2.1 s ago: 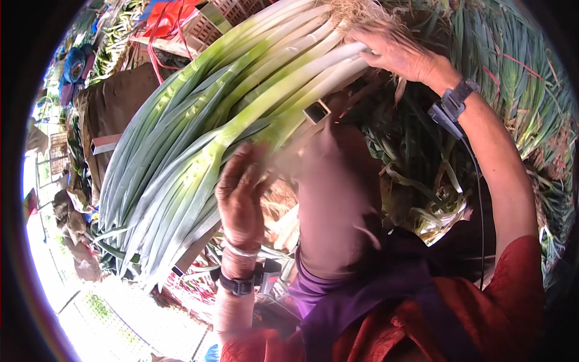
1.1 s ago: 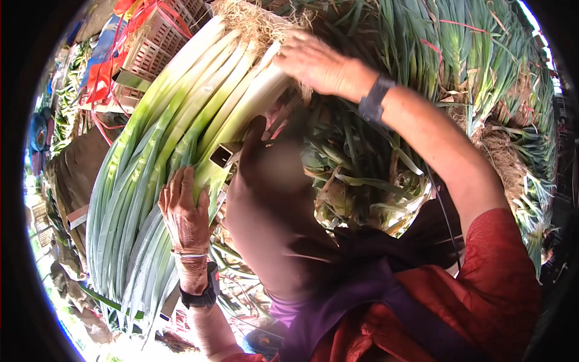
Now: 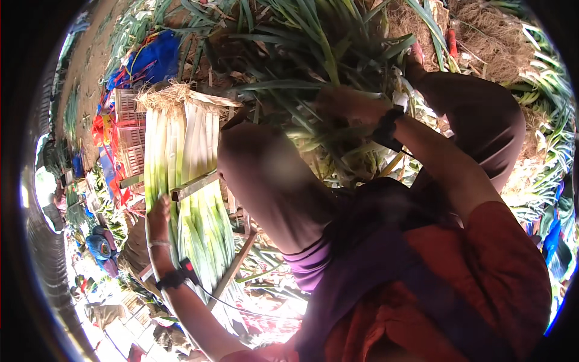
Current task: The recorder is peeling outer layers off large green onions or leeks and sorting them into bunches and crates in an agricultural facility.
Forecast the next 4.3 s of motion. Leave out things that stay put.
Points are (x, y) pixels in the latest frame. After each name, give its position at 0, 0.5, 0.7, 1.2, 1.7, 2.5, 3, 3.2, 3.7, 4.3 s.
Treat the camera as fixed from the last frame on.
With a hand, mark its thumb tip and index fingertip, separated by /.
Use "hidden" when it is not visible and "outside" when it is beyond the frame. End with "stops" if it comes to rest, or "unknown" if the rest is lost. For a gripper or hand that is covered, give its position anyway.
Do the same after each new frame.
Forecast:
slender leek with forked green leaves: (330, 65) (330, 65) (330, 65) (319, 60) (275, 31) (198, 45) (193, 65) (190, 62) (198, 72) (183, 113)
left hand: (159, 198)/(165, 194) (202, 131)/(187, 116) (198, 129)/(183, 116) (172, 82)/(177, 80) (272, 34)/(271, 38) (305, 80)/(296, 62) (149, 58)/(170, 59) (161, 49)/(179, 44) (145, 66)/(193, 35) (140, 128)/(212, 100)
right hand: (323, 105)/(320, 102) (355, 65)/(353, 61) (357, 60)/(359, 56) (325, 96)/(325, 93) (321, 109)/(325, 97) (305, 133)/(306, 118) (301, 133)/(307, 119) (297, 140)/(297, 122) (267, 71)/(246, 79) (325, 110)/(326, 99)

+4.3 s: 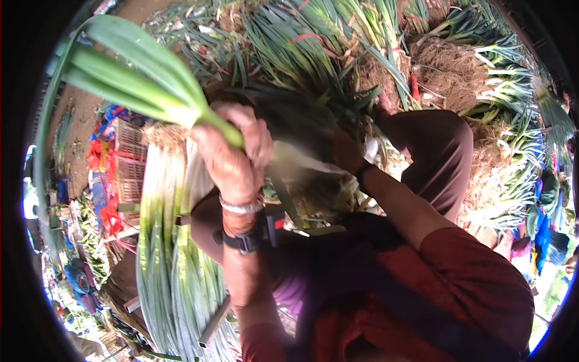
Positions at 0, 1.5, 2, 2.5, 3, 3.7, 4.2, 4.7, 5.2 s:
slender leek with forked green leaves: (222, 128) (181, 132) (194, 126) (175, 138) (190, 134) (184, 129) (189, 138) (190, 135) (492, 56)
left hand: (189, 129)/(245, 122) (118, 136)/(164, 112) (140, 119)/(179, 94) (121, 133)/(148, 110) (132, 127)/(162, 107) (133, 123)/(153, 95) (138, 119)/(142, 118) (134, 123)/(141, 118) (367, 122)/(373, 97)
right hand: (309, 155)/(309, 146) (279, 165)/(274, 158) (288, 132)/(278, 144) (304, 166)/(303, 152) (295, 172)/(300, 155) (295, 176)/(296, 167) (310, 186)/(307, 166) (300, 161)/(299, 150) (440, 98)/(438, 91)

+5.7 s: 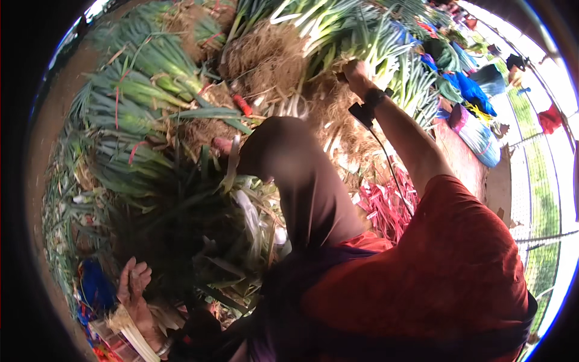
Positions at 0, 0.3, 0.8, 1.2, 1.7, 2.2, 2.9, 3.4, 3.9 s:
leek with long fanned green leaves: hidden hidden hidden (136, 209) (134, 230) (131, 221) (120, 267) (105, 288) (110, 287)
left hand: (133, 289)/(130, 265) (111, 284)/(114, 268) (151, 300)/(142, 288) (150, 301)/(137, 282) (155, 299)/(145, 280) (143, 285)/(138, 278) (103, 284)/(103, 282) (104, 294)/(102, 289) (103, 297)/(102, 292)
right hand: (336, 73)/(339, 70) (205, 106)/(204, 103) (180, 226)/(182, 218) (159, 222)/(161, 220) (162, 252)/(165, 251) (162, 256)/(165, 257) (232, 294)/(216, 296) (159, 279)/(151, 268) (164, 285)/(153, 284)

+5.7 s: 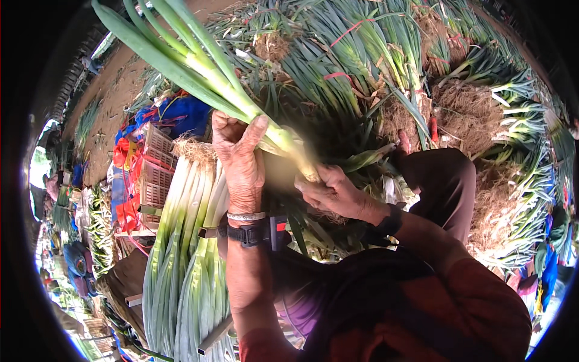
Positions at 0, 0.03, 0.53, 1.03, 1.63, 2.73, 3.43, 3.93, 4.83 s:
leek with long fanned green leaves: (237, 98) (238, 98) (262, 100) (287, 83) (278, 76) (262, 96) (213, 126) (240, 131) (181, 161)
left hand: (263, 120)/(240, 108) (262, 119)/(239, 109) (272, 119)/(261, 118) (331, 171)/(329, 155) (359, 185)/(355, 181) (275, 133)/(276, 132) (268, 139)/(268, 132) (223, 129)/(247, 119) (135, 170)/(152, 148)
right hand: (299, 188)/(300, 185) (298, 187)/(298, 183) (301, 180)/(299, 174) (317, 156)/(310, 147) (315, 146)/(312, 126) (306, 188)/(298, 168) (302, 190)/(291, 163) (293, 170)/(280, 179) (362, 199)/(363, 185)

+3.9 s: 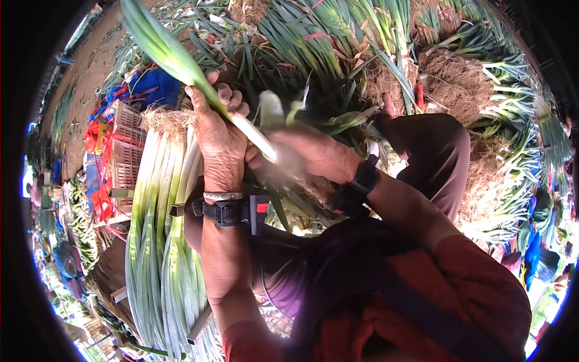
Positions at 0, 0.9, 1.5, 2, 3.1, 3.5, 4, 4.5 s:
leek with long fanned green leaves: (206, 91) (143, 134) (167, 111) (159, 120) (188, 114) (187, 118) (169, 132) (155, 136)
left hand: (187, 90)/(215, 76) (95, 152)/(112, 123) (138, 106)/(150, 80) (123, 125)/(132, 98) (166, 97)/(164, 82) (150, 103)/(169, 81) (120, 120)/(134, 95) (113, 127)/(124, 110)
right hand: (268, 131)/(254, 142) (344, 163)/(345, 149) (230, 137)/(226, 125) (305, 142)/(310, 139) (266, 170)/(267, 160) (253, 167)/(255, 158) (289, 136)/(284, 140) (352, 196)/(343, 187)

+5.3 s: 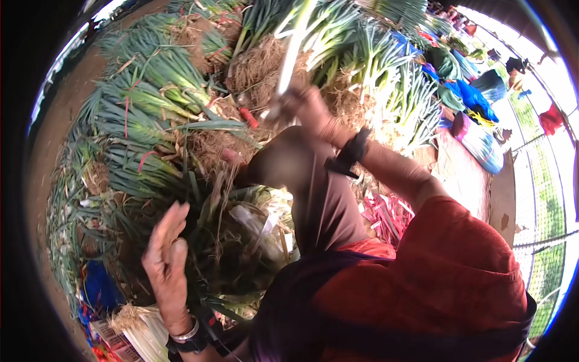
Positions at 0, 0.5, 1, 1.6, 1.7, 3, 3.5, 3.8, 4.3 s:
thick leek with broad bent leaves: hidden hidden (161, 177) (145, 195) (145, 198) (121, 286) (128, 291) (113, 296) (120, 257)
left hand: (180, 239)/(175, 208) (116, 265)/(116, 251) (153, 294)/(151, 284) (144, 298)/(141, 283) (145, 299)/(142, 284) (101, 285)/(103, 272) (104, 295)/(106, 280) (99, 300)/(99, 282) (111, 281)/(110, 263)
right hand: (282, 101)/(275, 99) (285, 79)/(284, 75) (181, 187)/(179, 185) (169, 213)/(169, 209) (168, 215)/(168, 211) (195, 282)/(184, 269) (153, 285)/(149, 282) (207, 254)/(204, 251) (186, 274)/(179, 270)

